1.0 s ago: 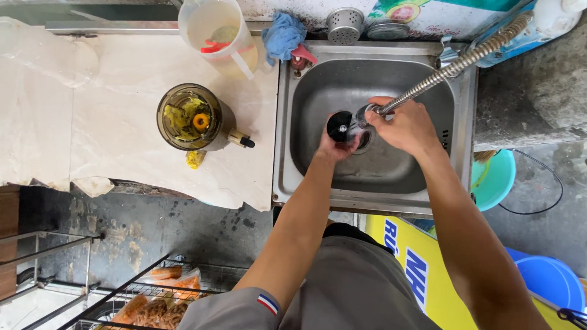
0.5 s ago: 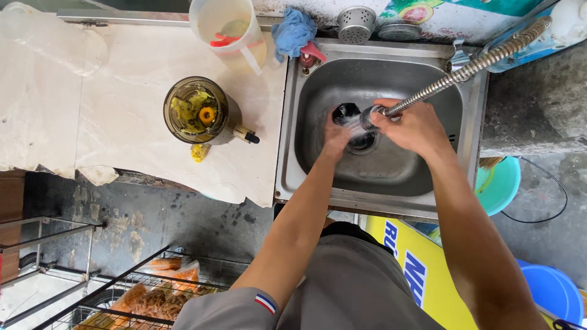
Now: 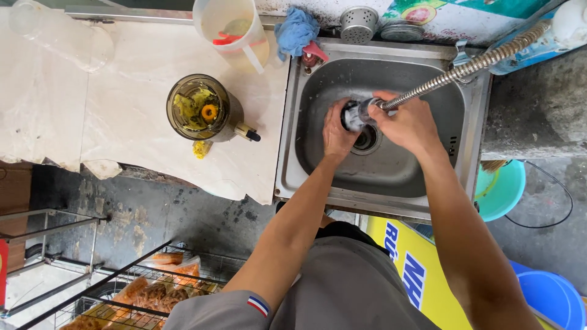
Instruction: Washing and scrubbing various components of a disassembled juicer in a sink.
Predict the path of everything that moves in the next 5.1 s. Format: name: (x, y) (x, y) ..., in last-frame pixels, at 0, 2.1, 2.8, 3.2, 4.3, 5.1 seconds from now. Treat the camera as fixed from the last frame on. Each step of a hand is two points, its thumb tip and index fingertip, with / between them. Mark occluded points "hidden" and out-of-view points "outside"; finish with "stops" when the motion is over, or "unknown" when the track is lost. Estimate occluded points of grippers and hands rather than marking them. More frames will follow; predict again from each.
cylindrical juicer strainer basket: (196, 106) (196, 106) (198, 113) (288, 122) (375, 132) (367, 125)
chrome faucet spray head on flexible hose: (370, 111) hidden (238, 138) (286, 134) (407, 124) (400, 112)
left hand: (360, 129)/(346, 99) (287, 139)/(285, 134) (251, 168)/(255, 165) (222, 209)/(226, 202) (366, 112)/(384, 123) (357, 104)/(377, 120)

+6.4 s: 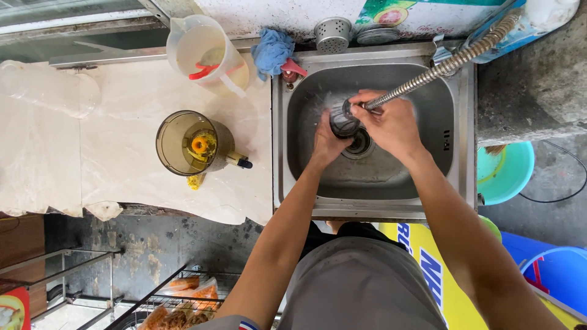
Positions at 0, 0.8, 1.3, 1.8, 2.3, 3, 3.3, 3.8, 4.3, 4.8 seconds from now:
cylindrical juicer strainer basket: (343, 120) (337, 142) (325, 138) (327, 136) (332, 132) (334, 139) (332, 141) (340, 136) (327, 132) (334, 125)
chrome faucet spray head on flexible hose: (354, 109) (365, 118) stops
left hand: (353, 139)/(334, 105) (327, 127)/(314, 116) (333, 123)/(309, 119) (318, 120)/(311, 119) (316, 118)/(328, 124) (320, 124)/(332, 131) (315, 123)/(322, 123) (335, 126)/(335, 129) (341, 135)/(323, 121) (326, 133)/(336, 138)
right hand: (357, 111)/(355, 103) (341, 122)/(341, 124) (351, 124)/(346, 126) (346, 131)/(341, 128) (349, 126)/(345, 123) (350, 128)/(347, 130) (349, 126)/(344, 125) (351, 121)/(345, 125) (327, 127)/(326, 113) (281, 71)/(285, 51)

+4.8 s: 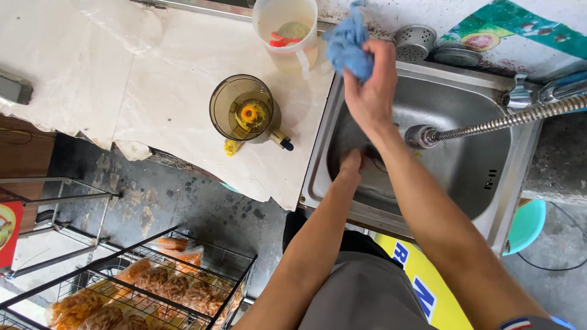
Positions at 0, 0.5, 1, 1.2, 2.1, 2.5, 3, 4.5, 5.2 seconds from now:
cylindrical juicer strainer basket: (371, 138) (377, 134) (359, 144) (358, 139) (364, 141) (361, 140) (367, 146) (373, 129) (366, 131)
blue cloth: (349, 48) (417, 157) (378, 141) (381, 143) (386, 159) (384, 159) (388, 149) hidden (371, 155)
left hand: (357, 142)/(364, 150) (361, 130)/(370, 131) (363, 131)/(362, 144) (368, 129)/(361, 143) (380, 137)/(367, 143) (380, 137)/(369, 145) (383, 154)/(366, 143) (391, 126)/(385, 133) (376, 124)/(374, 125)
right hand: (348, 70)/(361, 52) (427, 157)/(431, 148) (375, 139)/(386, 126) (377, 137)/(388, 122) (389, 134)/(391, 129) (386, 134)/(389, 131) (388, 140)/(389, 133) (376, 156)/(374, 151) (371, 149)/(367, 142)

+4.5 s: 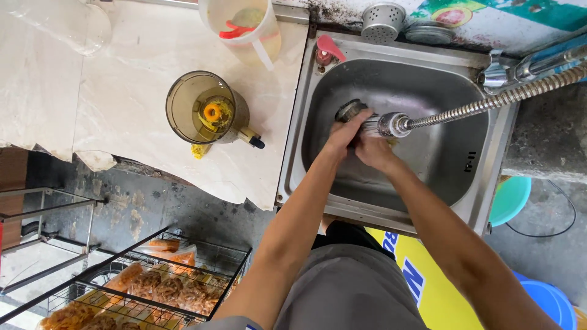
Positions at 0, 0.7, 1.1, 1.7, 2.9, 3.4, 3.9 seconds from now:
cylindrical juicer strainer basket: (351, 116) (345, 118) (353, 122) (359, 126) (107, 174) (197, 178) hidden
blue cloth: hidden (354, 142) (397, 148) hidden (422, 129) stops
chrome faucet spray head on flexible hose: (394, 125) (394, 125) (394, 125) (394, 125) (419, 123) hidden hidden
left hand: (369, 112)/(365, 119) (353, 110)/(353, 111) (366, 133)/(341, 107) (369, 146)/(353, 112) (136, 193)/(70, 167) (204, 178)/(185, 179) (215, 179)/(210, 175)
right hand: (358, 142)/(356, 138) (352, 136)/(348, 129) (411, 132)/(407, 134) (401, 141)/(403, 109) (418, 118)/(419, 108) unknown

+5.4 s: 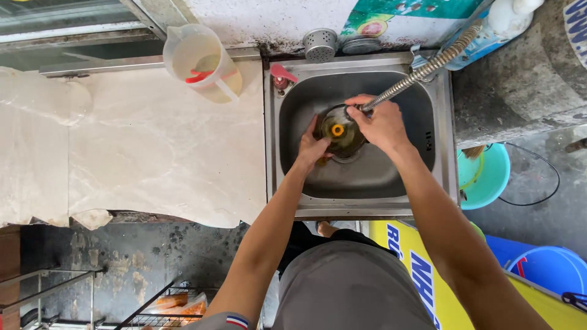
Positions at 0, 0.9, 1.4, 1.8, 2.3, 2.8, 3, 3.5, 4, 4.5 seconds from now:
chrome faucet spray head on flexible hose: (356, 112) (358, 125) stops
left hand: (329, 140)/(315, 115) (316, 124)/(310, 118) stops
right hand: (347, 111)/(348, 104) (332, 166)/(331, 149) (341, 152)/(331, 144) (341, 154)/(331, 148) (339, 148)/(332, 135) (343, 151)/(335, 138) (340, 146)/(339, 137) (343, 157)/(339, 146) (338, 155)/(341, 143) (338, 152)/(336, 138)

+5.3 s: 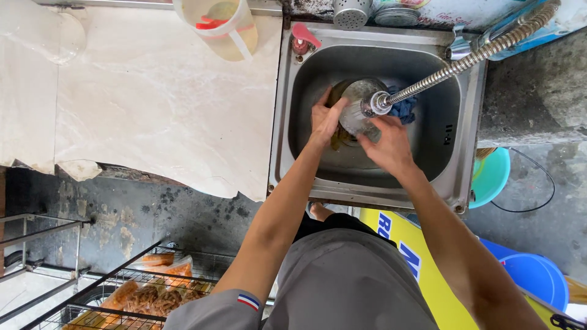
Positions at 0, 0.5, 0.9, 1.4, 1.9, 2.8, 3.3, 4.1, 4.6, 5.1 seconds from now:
translucent juicer bowl with spouts: (359, 107) (353, 106) (353, 105) (347, 106) (353, 103) (354, 104) (342, 108) (343, 110) (349, 100) (352, 99)
chrome faucet spray head on flexible hose: (378, 104) (378, 104) (378, 104) (363, 100) (377, 109) (408, 136) (386, 113) (384, 112) (392, 127) (380, 113)
left hand: (347, 101)/(330, 86) (342, 101)/(329, 88) (338, 98)/(323, 87) (332, 97)/(334, 102) (336, 99)/(335, 103) (352, 115)/(322, 85) (321, 124)/(342, 115) (321, 125)/(341, 116) (335, 116)/(317, 100) (338, 115)/(321, 95)
right hand: (362, 134)/(368, 116) (353, 141)/(356, 117) (351, 137)/(348, 106) (364, 107)/(366, 86) (375, 106)/(374, 94) (409, 138)/(405, 129) (390, 118)/(388, 112) (388, 119)/(385, 114) (398, 129)/(394, 124) (384, 118)/(380, 112)

